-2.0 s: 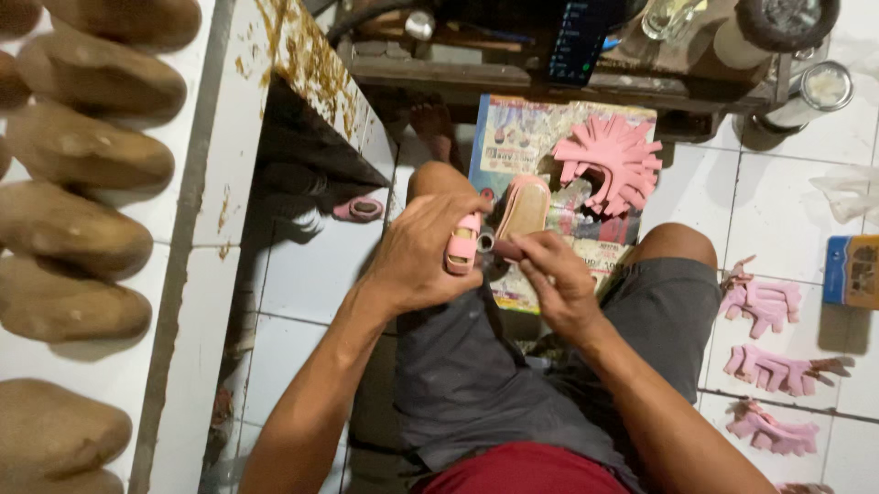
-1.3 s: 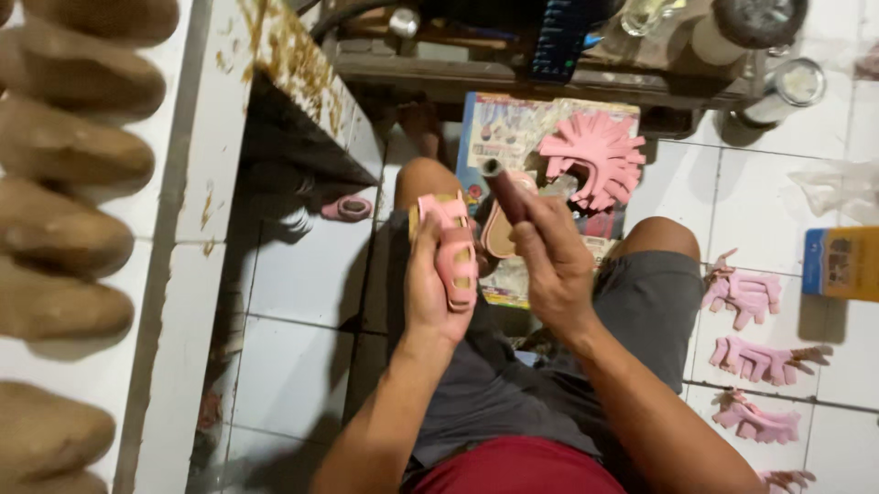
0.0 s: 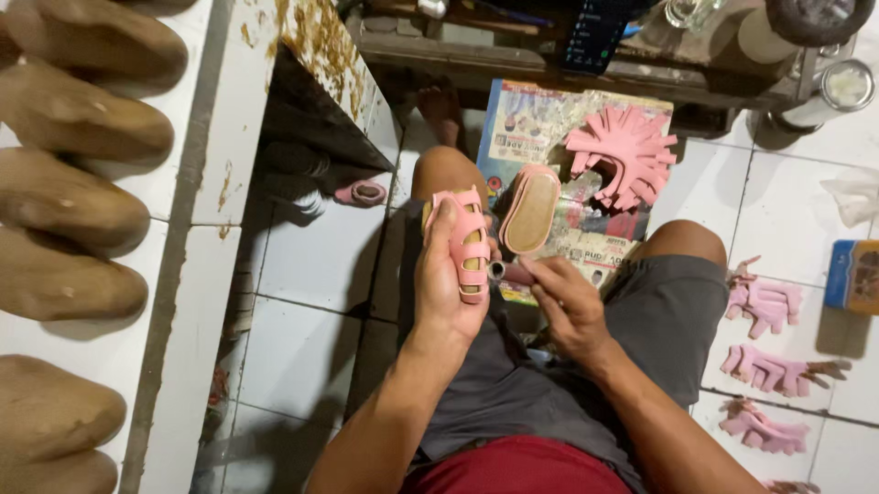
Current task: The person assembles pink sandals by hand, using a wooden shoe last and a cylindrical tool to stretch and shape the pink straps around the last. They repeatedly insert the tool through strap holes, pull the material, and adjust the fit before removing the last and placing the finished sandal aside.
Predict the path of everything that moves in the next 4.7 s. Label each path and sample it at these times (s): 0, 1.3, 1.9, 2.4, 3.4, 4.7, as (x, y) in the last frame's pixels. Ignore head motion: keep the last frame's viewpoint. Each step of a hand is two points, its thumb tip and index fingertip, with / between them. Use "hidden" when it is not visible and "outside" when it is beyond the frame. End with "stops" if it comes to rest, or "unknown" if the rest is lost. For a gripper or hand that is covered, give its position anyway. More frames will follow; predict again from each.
pink strapped sandal on a wooden last: (463, 244) (437, 218) (449, 216) (447, 217) (454, 222) (494, 275)
dark red cylindrical tool: (519, 274) (501, 243) (473, 239) (473, 235) (501, 210) (550, 245)
left hand: (441, 201)/(458, 194) (437, 186)/(415, 160) (443, 191)/(430, 162) (445, 192)/(434, 164) (449, 197)/(440, 170) (495, 240)/(495, 196)
right hand: (534, 281)/(521, 255) (511, 253)/(503, 228) (496, 257)/(487, 229) (498, 241)/(486, 213) (515, 223)/(509, 194) (532, 269)/(533, 277)

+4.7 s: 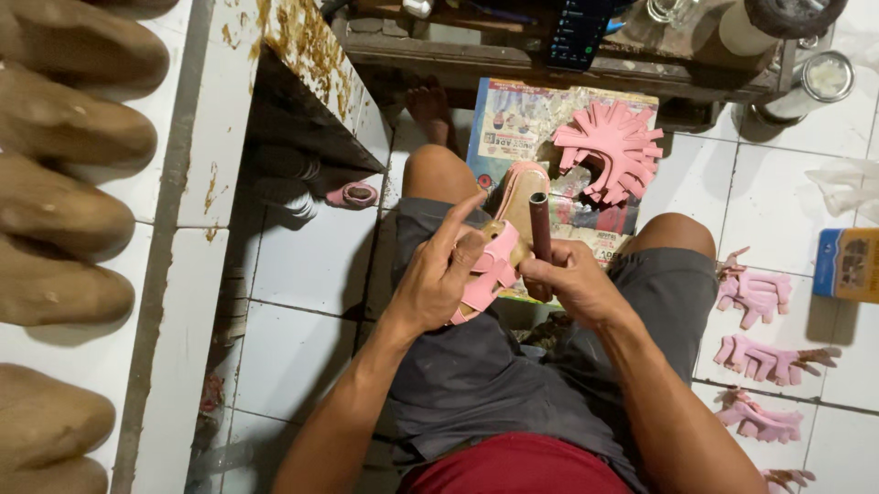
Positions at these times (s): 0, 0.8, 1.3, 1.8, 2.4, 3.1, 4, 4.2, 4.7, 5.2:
pink strapped sandal on a wooden last: (483, 270) (430, 255) (346, 257) (337, 231) (341, 217) stops
dark red cylindrical tool: (540, 240) (531, 309) (576, 223) (571, 232) stops
left hand: (482, 234)/(481, 191) (393, 267)/(384, 211) (328, 227)/(339, 217) (316, 186)/(303, 206) (320, 169)/(314, 188) (347, 168)/(338, 163) (255, 462)/(247, 468) outside outside outside
right hand: (521, 263)/(523, 272) (484, 302)/(499, 244) (550, 217)/(582, 184) (560, 226)/(578, 196) (571, 228)/(585, 205) (569, 231)/(578, 209) (466, 295)/(462, 290) (464, 279)/(461, 271) (452, 287)/(449, 285) (379, 246)/(379, 221)

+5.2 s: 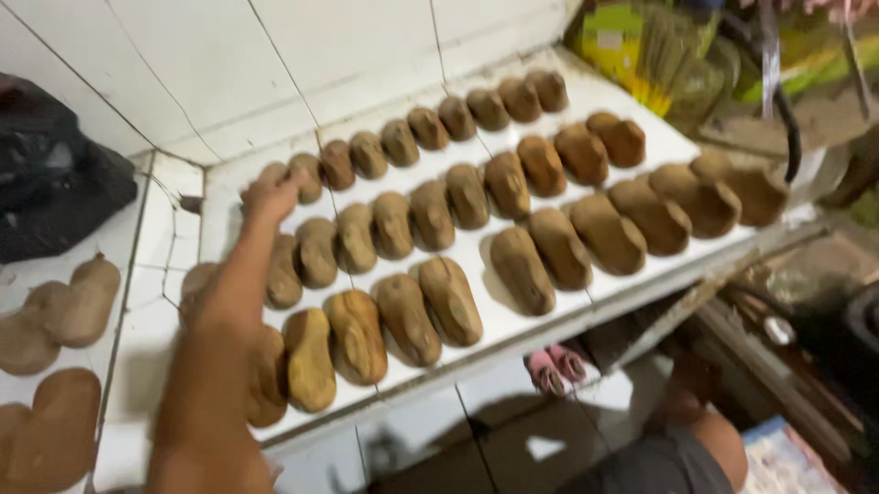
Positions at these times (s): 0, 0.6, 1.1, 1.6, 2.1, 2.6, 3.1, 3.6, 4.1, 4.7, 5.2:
wooden shoe last: (305, 177) (499, 191) outside outside outside outside outside outside outside outside outside
wooden shoe last: (271, 182) (459, 205) outside outside outside stops
left hand: (318, 157)/(295, 159) (480, 250)/(454, 235) outside outside outside outside outside outside outside outside outside
right hand: (645, 433)/(656, 419) outside/(667, 443) outside outside outside outside outside outside outside outside outside

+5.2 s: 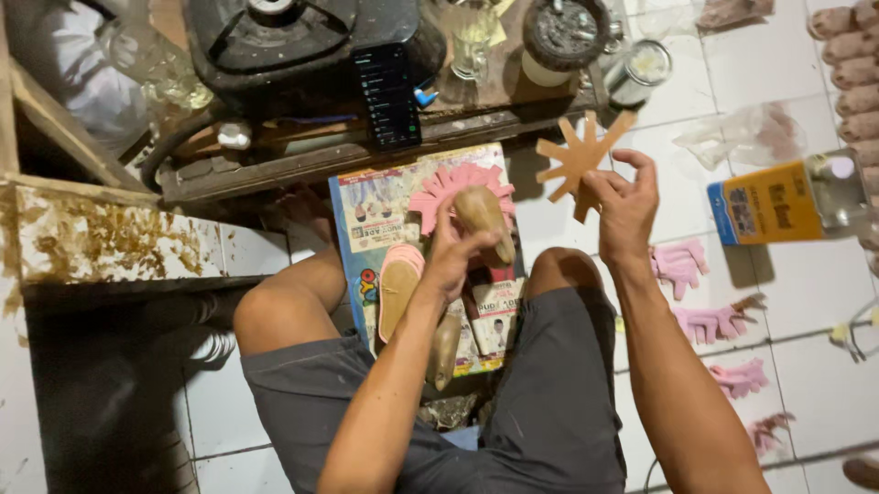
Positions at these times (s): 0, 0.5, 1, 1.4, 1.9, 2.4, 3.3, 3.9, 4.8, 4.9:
wooden shoe last: (483, 222) (516, 330) (500, 371) (464, 354) (462, 439) (465, 467) outside outside outside outside
pink sole with tan underside: hidden (497, 303) (482, 346) (433, 363) hidden hidden hidden hidden hidden hidden
pink fan-shaped strap upper: (582, 162) (584, 310) (567, 346) (532, 334) (439, 383) (471, 402) outside outside outside outside
left hand: (505, 225)/(469, 175) (555, 416)/(480, 291) (534, 447)/(461, 327) (488, 396)/(428, 305) (484, 460)/(451, 350) outside/(455, 405) outside outside outside outside
right hand: (590, 167)/(606, 144) (532, 372)/(569, 338) (516, 413)/(551, 382) (499, 402)/(513, 363) (489, 418)/(485, 407) (469, 442)/(495, 336) outside outside outside outside

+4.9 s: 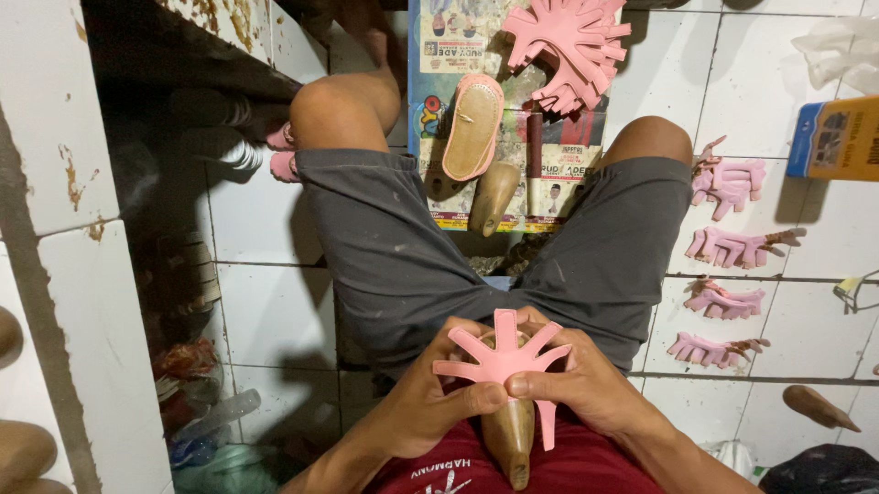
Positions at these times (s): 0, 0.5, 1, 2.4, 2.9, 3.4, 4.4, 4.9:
wooden shoe last: (508, 419) (503, 424) (497, 432) (465, 464) (519, 453) (533, 445) (510, 396) (531, 415)
pink sole with tan underside: hidden hidden (485, 358) (467, 397) hidden hidden hidden (505, 395)
pink fan-shaped strap upper: (507, 364) (497, 373) (476, 385) (463, 433) (514, 401) (543, 400) (522, 349) (555, 380)
left hand: (498, 394)/(495, 346) (488, 404)/(479, 360) (474, 405)/(479, 351) (430, 451)/(422, 381) (497, 434)/(489, 367) (523, 423)/(507, 376) (478, 352)/(487, 345) (505, 373)/(512, 371)
right hand: (516, 386)/(491, 332) (515, 400)/(498, 317) (526, 380)/(516, 389) (516, 423)/(507, 394) (552, 434)/(521, 321) (565, 416)/(532, 370) (542, 363)/(515, 320) (590, 387)/(551, 347)

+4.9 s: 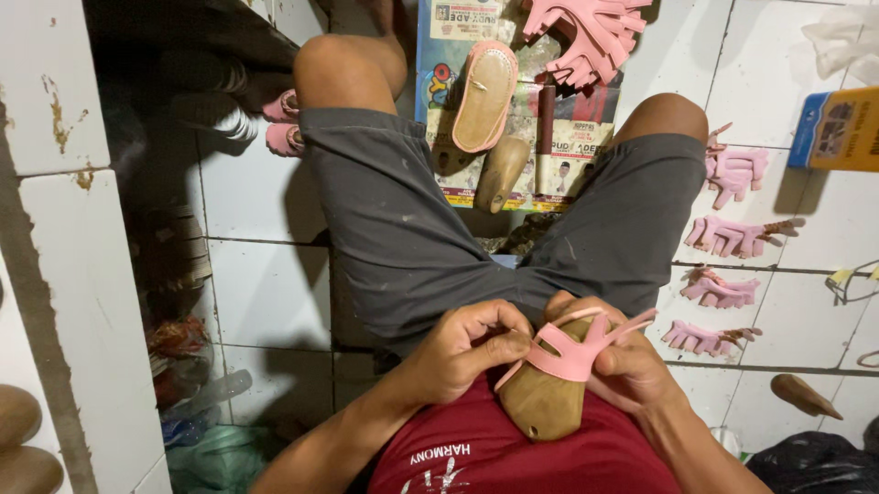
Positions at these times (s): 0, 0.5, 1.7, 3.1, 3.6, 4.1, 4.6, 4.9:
wooden shoe last: (547, 388) (596, 465) (529, 413) (538, 422) (517, 421) (504, 428) (514, 438) (521, 435)
pink sole with tan underside: (519, 368) (590, 442) (540, 343) (545, 409) (517, 347) (488, 352) (500, 374) (523, 379)
pink fan-shaped strap upper: (571, 353) (651, 468) (544, 377) (554, 430) (525, 383) (491, 391) (509, 413) (518, 421)
left hand: (521, 344)/(527, 343) (531, 424)/(598, 394) (539, 385)/(530, 341) (544, 459)/(536, 408) (504, 394)/(501, 340) (470, 399)/(459, 345) (493, 445)/(490, 408) (509, 432)/(504, 369)
right hand: (608, 359)/(566, 320) (644, 471)/(591, 433) (534, 317)/(549, 326) (579, 439)/(564, 403) (595, 368)/(538, 314) (529, 338)/(520, 345) (528, 372)/(492, 321) (542, 382)/(463, 302)

